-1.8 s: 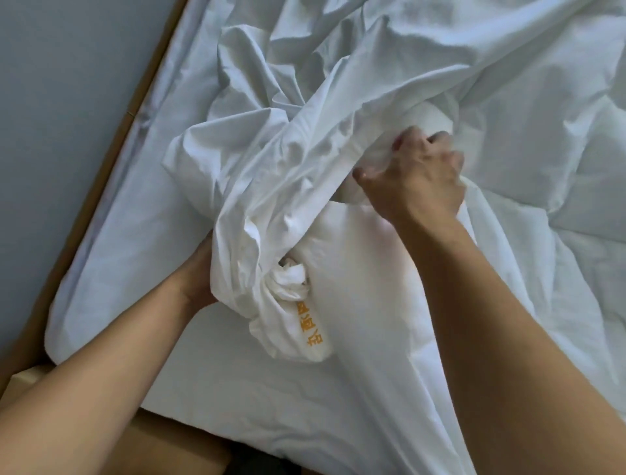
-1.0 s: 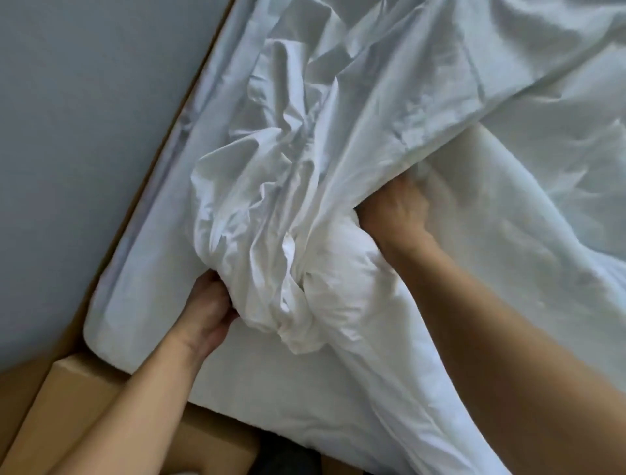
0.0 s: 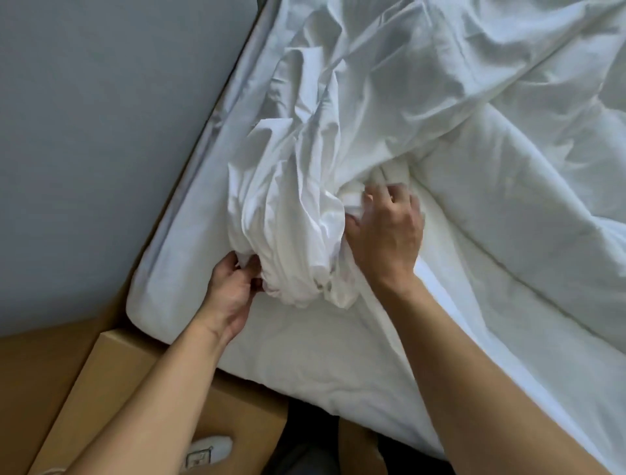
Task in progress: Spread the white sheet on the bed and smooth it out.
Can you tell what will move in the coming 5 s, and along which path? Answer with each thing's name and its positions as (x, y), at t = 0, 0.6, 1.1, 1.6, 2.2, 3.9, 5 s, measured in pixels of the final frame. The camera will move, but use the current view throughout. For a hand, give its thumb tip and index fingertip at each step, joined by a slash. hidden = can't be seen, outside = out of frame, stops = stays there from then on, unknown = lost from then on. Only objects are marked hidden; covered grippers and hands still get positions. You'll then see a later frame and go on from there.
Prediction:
white sheet (duvet cover): (328, 147) (324, 179) (394, 217) (377, 231) (420, 235) (419, 244) (417, 243)
white quilted duvet: (528, 235) outside stops
left hand: (263, 255)/(267, 246) (238, 255)/(241, 244) (230, 274)/(231, 279) (227, 281)/(228, 278) (217, 273)/(212, 281) (200, 256)/(205, 267) (218, 266)/(218, 277)
right hand: (343, 207)/(360, 199) (335, 292)/(348, 291) (446, 383)/(469, 381) (439, 386)/(451, 370) (480, 438)/(515, 428) (449, 361)/(458, 350) (393, 342)/(407, 341)

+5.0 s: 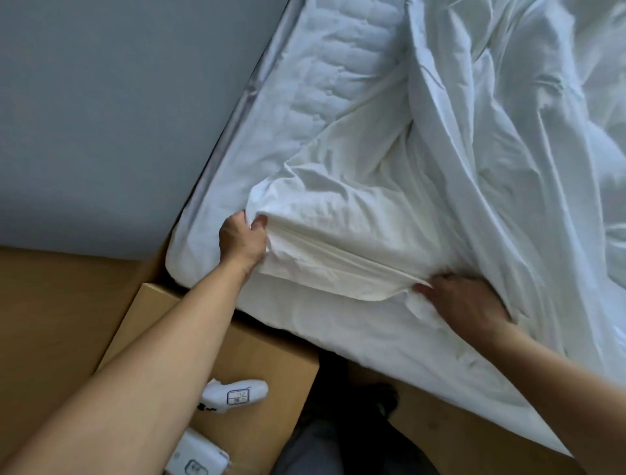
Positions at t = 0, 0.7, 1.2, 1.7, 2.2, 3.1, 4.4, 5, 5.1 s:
white sheet (duvet cover): (450, 186) (440, 204) (464, 187) (494, 210) (539, 230) (563, 256) outside outside outside
left hand: (261, 213)/(259, 225) (309, 221)/(286, 237) (318, 231)/(309, 201) (398, 275)/(381, 252) (505, 342)/(508, 287) (454, 306)/(452, 292) outside/(597, 388) outside outside
right hand: (424, 288)/(437, 287) (320, 255)/(335, 240) (465, 230)/(525, 211) outside (621, 399)/(600, 411) outside outside outside outside

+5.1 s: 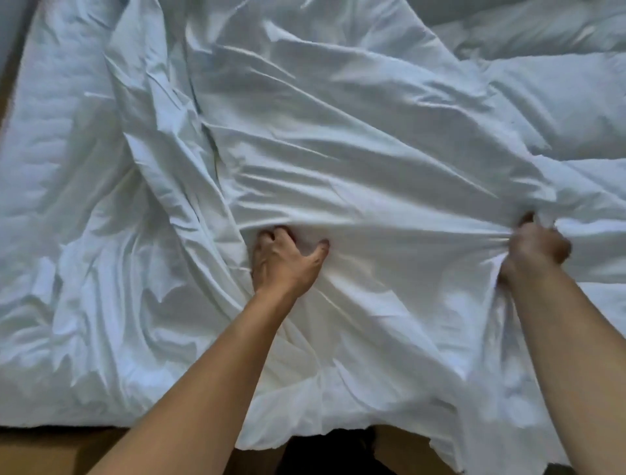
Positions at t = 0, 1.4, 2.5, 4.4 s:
white sheet (duvet cover): (293, 206) (328, 211) (390, 331) (536, 368)
left hand: (326, 238)/(290, 241) (404, 223)/(396, 227) (458, 386)/(458, 356) (553, 398)/(544, 373)
right hand: (523, 218)/(522, 225) (465, 276)/(460, 278) (558, 432)/(521, 431) outside

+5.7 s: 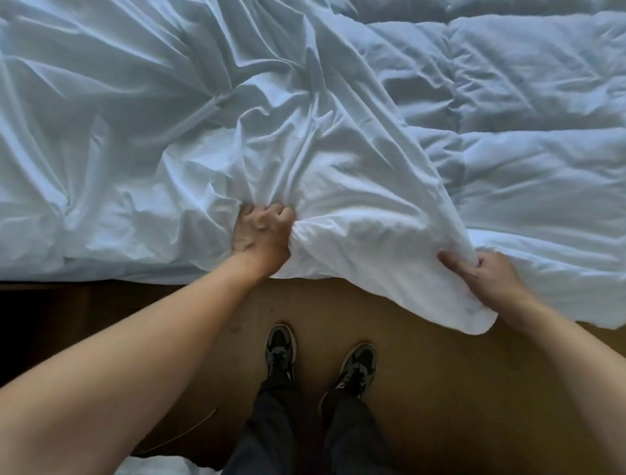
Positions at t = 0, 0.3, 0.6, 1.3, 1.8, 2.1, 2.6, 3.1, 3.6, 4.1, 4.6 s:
white sheet (duvet cover): (215, 137) (223, 138) (211, 135) (121, 147) (87, 135) (45, 134) (63, 135) (60, 136) (44, 122) outside outside
left hand: (270, 241)/(280, 229) (288, 236)/(295, 229) (293, 240)/(302, 218) (91, 222)/(104, 230) (68, 233)/(91, 230) outside/(33, 228) (39, 245)/(67, 249) (134, 241)/(148, 248) outside/(5, 234) outside outside
right hand: (437, 249)/(454, 280) (472, 220)/(497, 263) (486, 206)/(503, 248) (223, 255)/(233, 243) (236, 250)/(237, 245) (150, 250)/(156, 230) (156, 237)/(163, 234) (68, 226)/(67, 199) (187, 213)/(180, 211) outside outside

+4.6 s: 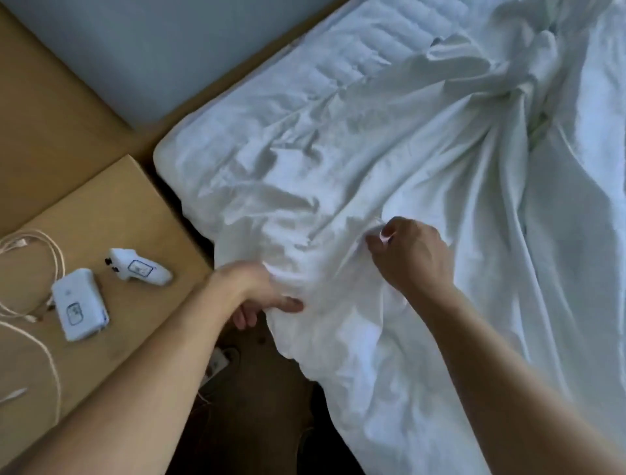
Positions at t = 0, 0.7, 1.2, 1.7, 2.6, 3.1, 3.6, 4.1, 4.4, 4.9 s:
white sheet (duvet cover): (460, 215) (442, 136) (451, 154) (513, 185) (534, 162) (547, 193) (512, 200) (515, 169) (486, 166) (475, 148)
left hand: (314, 302)/(271, 311) (312, 128)/(277, 128) (352, 148)/(354, 140) (464, 193)/(446, 176) (408, 132)/(403, 122) (429, 185)/(420, 174) (452, 200)/(453, 183) (431, 254)/(429, 253) (411, 163)/(406, 129) (379, 152)/(368, 152)
right hand: (370, 238)/(382, 238) (377, 111)/(374, 126) (420, 192)/(466, 203) (523, 198)/(532, 225) (490, 143)/(519, 147) (596, 235)/(597, 246) (570, 319)/(574, 315) (470, 165)/(474, 206) (440, 154)/(433, 166) (400, 136)/(421, 118)

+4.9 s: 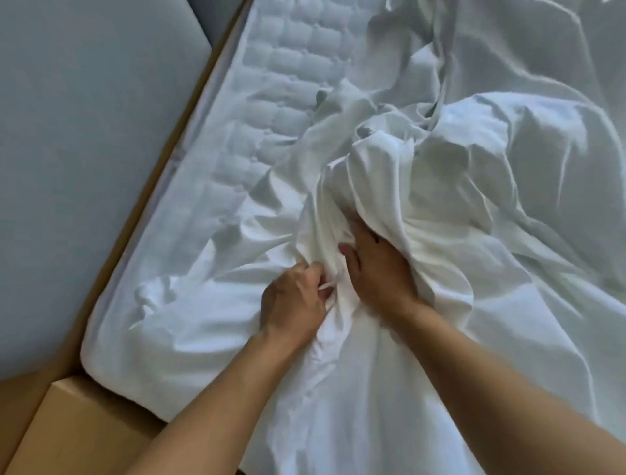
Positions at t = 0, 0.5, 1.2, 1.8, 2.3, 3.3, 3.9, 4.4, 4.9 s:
white sheet (duvet cover): (430, 235) (439, 251) (430, 283) (360, 291) (370, 287) (401, 302) (417, 273) (421, 256) (432, 234)
left hand: (331, 279)/(320, 283) (338, 329)/(342, 331) (273, 317)/(258, 302) (231, 388)/(196, 402) (282, 324)/(280, 309) (332, 382)/(342, 371) (355, 250)/(350, 237) (334, 220)/(325, 223) (374, 244)/(360, 219)
right hand: (343, 243)/(355, 208) (446, 250)/(468, 230) (347, 325)/(376, 305) (266, 330)/(306, 280) (321, 363)/(338, 325) (361, 274)/(352, 258) (444, 309)/(452, 262) (352, 212)/(362, 221) (432, 164)/(465, 160)

